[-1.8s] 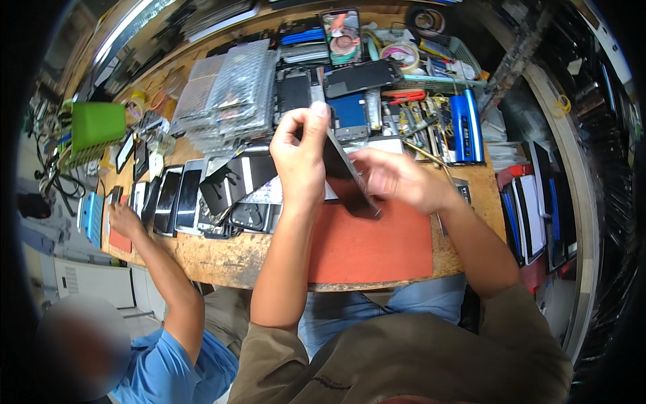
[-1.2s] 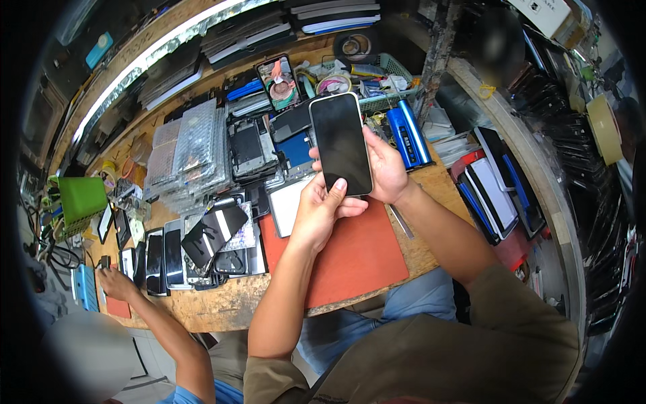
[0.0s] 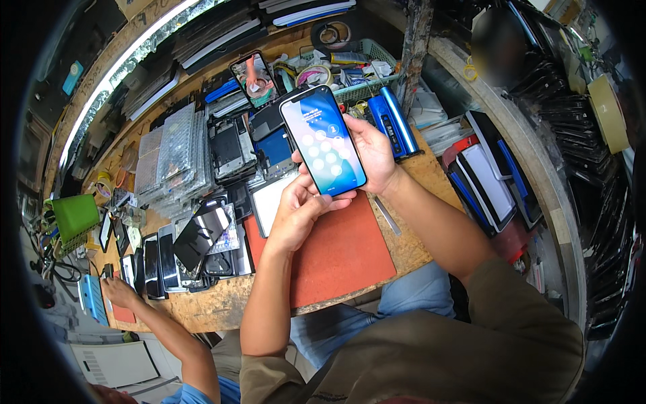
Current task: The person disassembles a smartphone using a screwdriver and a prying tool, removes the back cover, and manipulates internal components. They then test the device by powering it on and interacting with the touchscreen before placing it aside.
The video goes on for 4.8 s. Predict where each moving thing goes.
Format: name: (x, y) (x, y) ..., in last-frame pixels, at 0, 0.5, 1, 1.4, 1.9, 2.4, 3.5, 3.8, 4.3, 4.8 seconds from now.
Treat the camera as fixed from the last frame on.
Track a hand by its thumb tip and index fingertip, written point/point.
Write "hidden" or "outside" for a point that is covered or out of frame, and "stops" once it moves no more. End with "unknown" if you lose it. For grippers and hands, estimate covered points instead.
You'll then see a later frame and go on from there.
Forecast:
black smartphone: (323, 141) (323, 143) (323, 144) (318, 151) (316, 159) (314, 159) (319, 152) (318, 151) (310, 155) (288, 195)
left hand: (328, 198)/(336, 173) (324, 200)/(334, 174) (324, 207)/(335, 173) (300, 184)/(287, 159) (336, 188)/(312, 151) (340, 191)/(324, 157) (319, 197)/(285, 168) (195, 210)/(169, 200) (325, 243)/(300, 218) (300, 267)/(284, 247)
right hand: (347, 113)/(301, 125) (346, 114)/(300, 129) (350, 116)/(300, 125) (339, 125)/(297, 136) (335, 132)/(298, 139) (340, 132)/(300, 139) (343, 120)/(297, 130) (337, 119)/(292, 131) (326, 121)/(283, 135) (304, 154)/(256, 178)

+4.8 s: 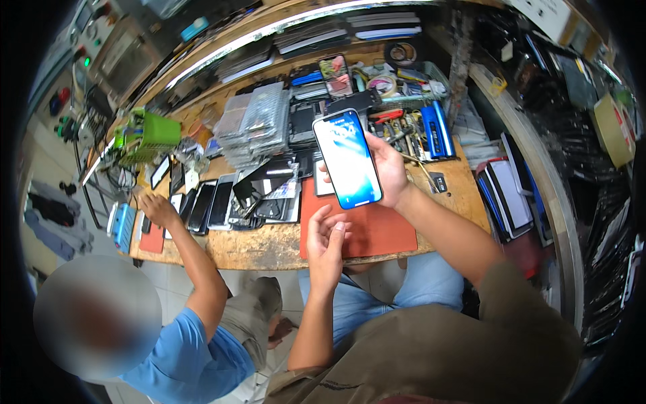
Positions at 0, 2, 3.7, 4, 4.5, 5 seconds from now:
right hand: (365, 133)/(327, 141) (386, 221)/(381, 214) (396, 224)/(387, 199) (471, 247)/(473, 234) (569, 276)/(579, 271) (559, 264)/(559, 252)

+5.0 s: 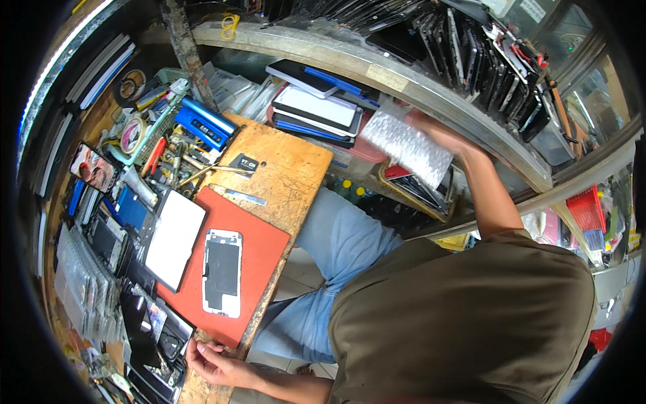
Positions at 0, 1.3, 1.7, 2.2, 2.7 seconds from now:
detached phone screen panel: (222, 274) (158, 217) (148, 215) (169, 230) (148, 253)
bubble wrap pouch: (406, 145) (81, 260) (99, 267) (117, 239) (126, 261)
left hand: (196, 346)/(191, 339) (87, 276)/(81, 264) (105, 281)/(99, 275) (123, 252)/(118, 239) (123, 261)/(113, 236)
right hand: (416, 112)/(406, 105) (146, 190)/(156, 215) (151, 197)/(163, 196) (156, 215)/(146, 198) (164, 237)/(158, 229)

